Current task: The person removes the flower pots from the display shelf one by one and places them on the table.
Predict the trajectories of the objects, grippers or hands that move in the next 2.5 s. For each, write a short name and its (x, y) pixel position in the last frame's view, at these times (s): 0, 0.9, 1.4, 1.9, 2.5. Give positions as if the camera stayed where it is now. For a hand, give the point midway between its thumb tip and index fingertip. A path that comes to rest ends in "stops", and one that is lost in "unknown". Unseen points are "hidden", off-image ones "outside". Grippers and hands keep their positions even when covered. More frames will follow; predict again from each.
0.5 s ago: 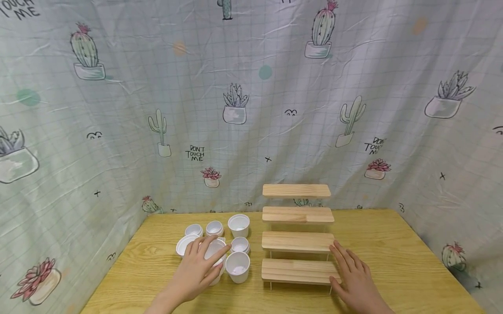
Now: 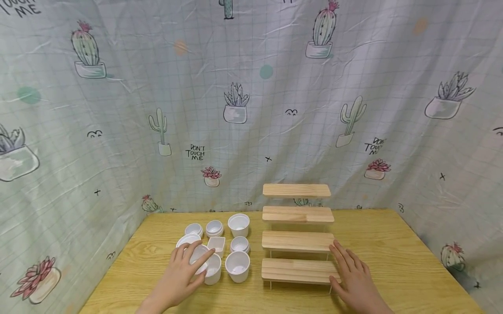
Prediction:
round white plastic flower pot: (198, 259) (183, 262) (178, 266) (182, 271) (183, 271)
left hand: (208, 262) (189, 258) (185, 262) (189, 267) (191, 267)

